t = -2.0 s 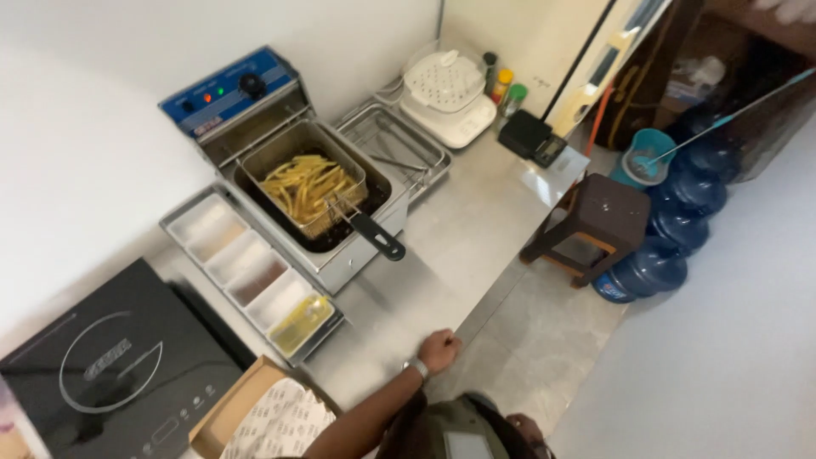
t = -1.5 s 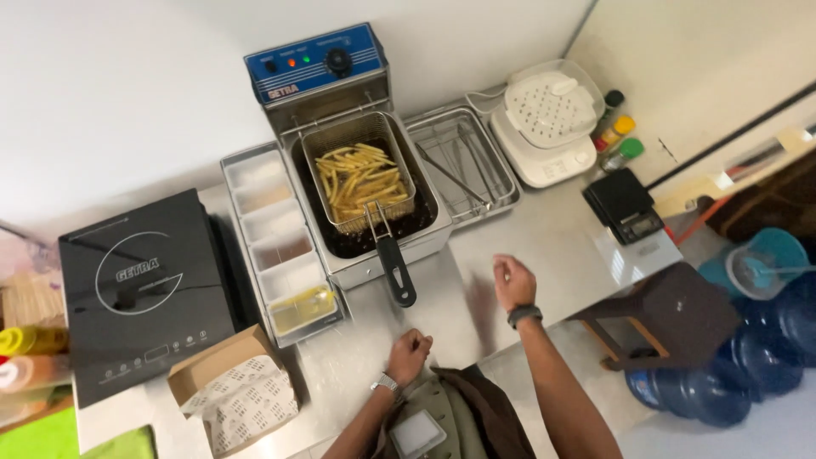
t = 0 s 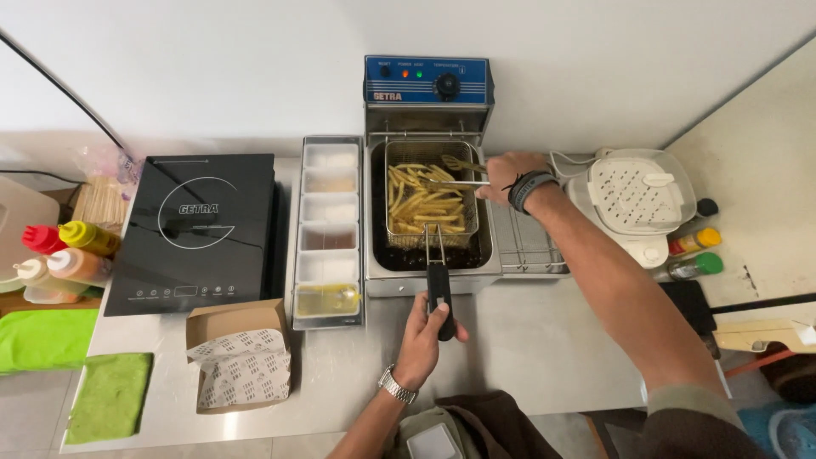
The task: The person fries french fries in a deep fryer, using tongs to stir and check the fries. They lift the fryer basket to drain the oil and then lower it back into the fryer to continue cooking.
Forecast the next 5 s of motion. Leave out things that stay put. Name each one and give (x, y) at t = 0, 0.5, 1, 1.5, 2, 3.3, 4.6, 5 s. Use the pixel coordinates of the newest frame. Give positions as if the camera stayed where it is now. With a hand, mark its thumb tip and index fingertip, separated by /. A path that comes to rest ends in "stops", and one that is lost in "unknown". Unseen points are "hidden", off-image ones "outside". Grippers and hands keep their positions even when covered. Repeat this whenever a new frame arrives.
metal tongs: (465, 176) (459, 174) (451, 175) (440, 175) (428, 178) (438, 184) (448, 182) (453, 184)
right hand: (476, 193)/(501, 183) (472, 195)/(499, 185) (465, 193)/(480, 171) (449, 190)/(475, 181) (437, 186)/(459, 181) (450, 192)/(480, 182) (473, 183)/(482, 174) (468, 198)/(481, 181)

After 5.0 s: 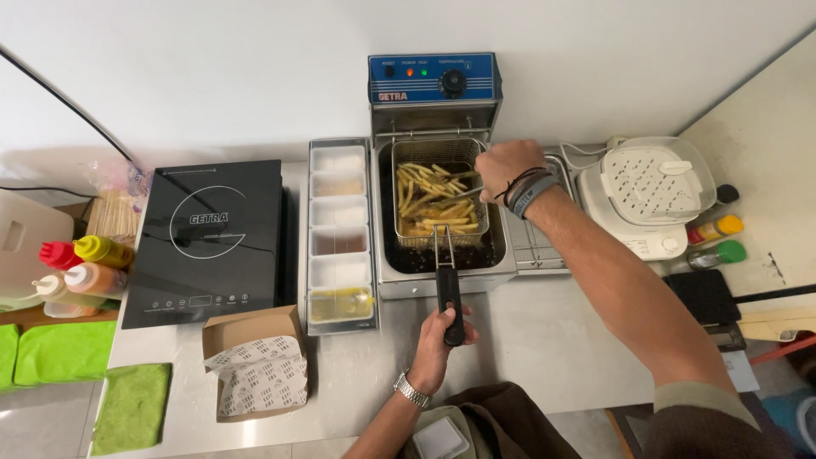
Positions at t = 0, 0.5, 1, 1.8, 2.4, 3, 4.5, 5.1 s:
metal tongs: (464, 185) (459, 178) (452, 181) (444, 186) (478, 201) (472, 185) stops
right hand: (480, 198)/(493, 180) (475, 186)/(489, 175) (474, 186)/(485, 178) (463, 191)/(480, 181) (500, 205)/(502, 182) (492, 188)/(500, 174) (496, 192)/(505, 171) (496, 193)/(503, 174)

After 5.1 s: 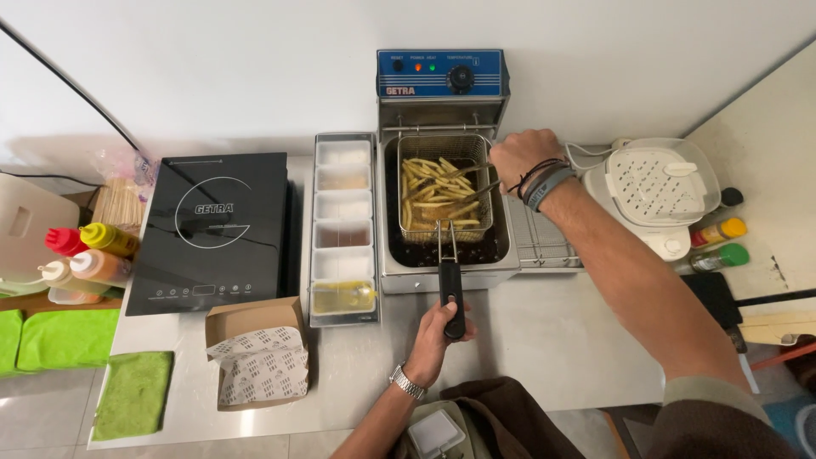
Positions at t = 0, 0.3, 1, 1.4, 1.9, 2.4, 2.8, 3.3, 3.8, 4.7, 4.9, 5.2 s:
metal tongs: (479, 181) (479, 179) (476, 181) (474, 171) (478, 175) (485, 181) (473, 176) (465, 192) (453, 201) (475, 171) (473, 171) (480, 173)
left hand: (451, 304)/(468, 311) (450, 304)/(467, 311) (450, 305)/(467, 311) (451, 304)/(473, 313) (454, 299)/(489, 312) (450, 301)/(489, 315) (438, 309)/(486, 321) (440, 309)/(483, 323) (437, 312)/(478, 326) (434, 312)/(460, 325) (433, 310)/(459, 323) (432, 308)/(466, 314)
right hand: (500, 188)/(508, 169) (503, 168)/(505, 168) (503, 167)/(504, 172) (488, 181)/(510, 163) (487, 190)/(510, 167) (493, 198)/(518, 178) (487, 188)/(494, 162) (476, 205)/(482, 172) (466, 207)/(491, 192) (484, 181)/(513, 165) (486, 180)/(514, 162) (491, 187)/(513, 163)

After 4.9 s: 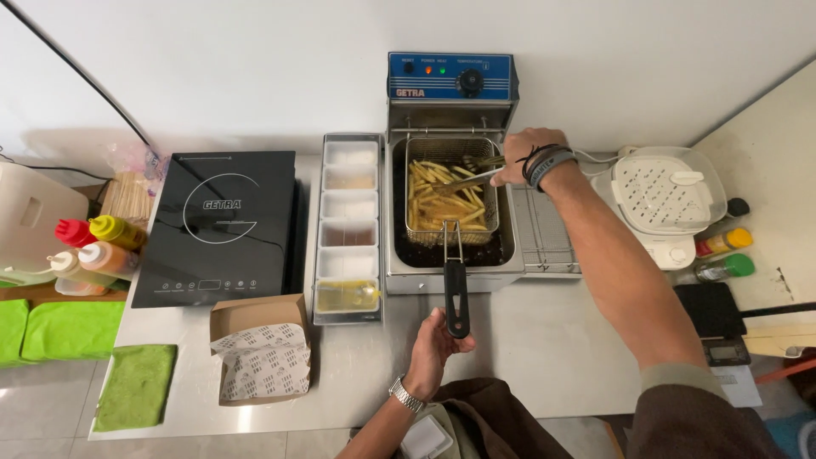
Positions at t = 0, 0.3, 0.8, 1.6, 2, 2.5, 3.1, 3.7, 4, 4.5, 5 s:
metal tongs: (478, 173) (485, 175) (489, 185) (480, 181) (471, 176) (462, 158) (435, 158) (431, 156) (431, 160) (438, 163) (466, 162)
left hand: (435, 310)/(461, 324) (434, 308)/(468, 315) (455, 312)/(487, 325) (451, 307)/(481, 321) (451, 309)/(477, 313) (422, 328)/(455, 326) (417, 354)/(410, 351) stops
right hand: (491, 182)/(519, 166) (496, 189)/(518, 167) (500, 196)/(522, 174) (493, 194)/(502, 164) (485, 187)/(488, 156) (496, 157)/(496, 157) (451, 135)/(459, 144) (447, 132)/(459, 139) (437, 134)/(453, 144) (446, 133)/(461, 144) (481, 129)/(487, 138)

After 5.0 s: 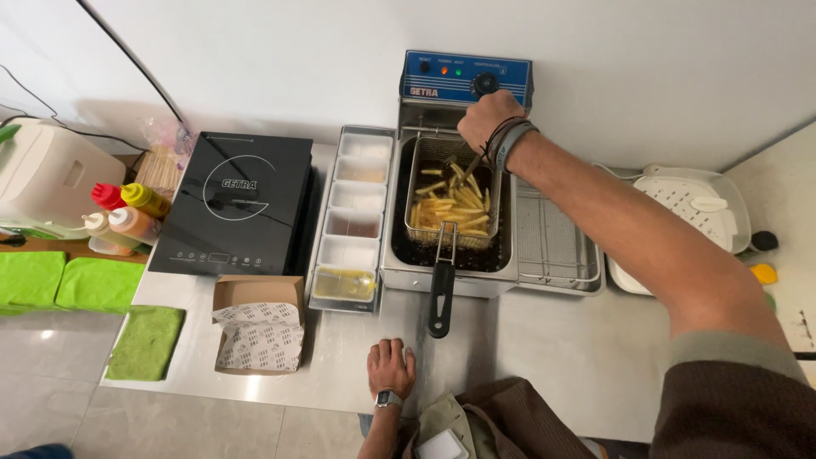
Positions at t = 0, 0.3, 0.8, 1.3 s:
metal tongs: (472, 166) (477, 171) (485, 176) (464, 174)
left hand: (408, 351)/(400, 348) (405, 348)/(399, 347) (392, 430)/(396, 430) (378, 436)/(394, 438)
right hand: (490, 134)/(495, 145) (501, 156)/(510, 148) (497, 185)/(511, 166) (483, 180)/(497, 160)

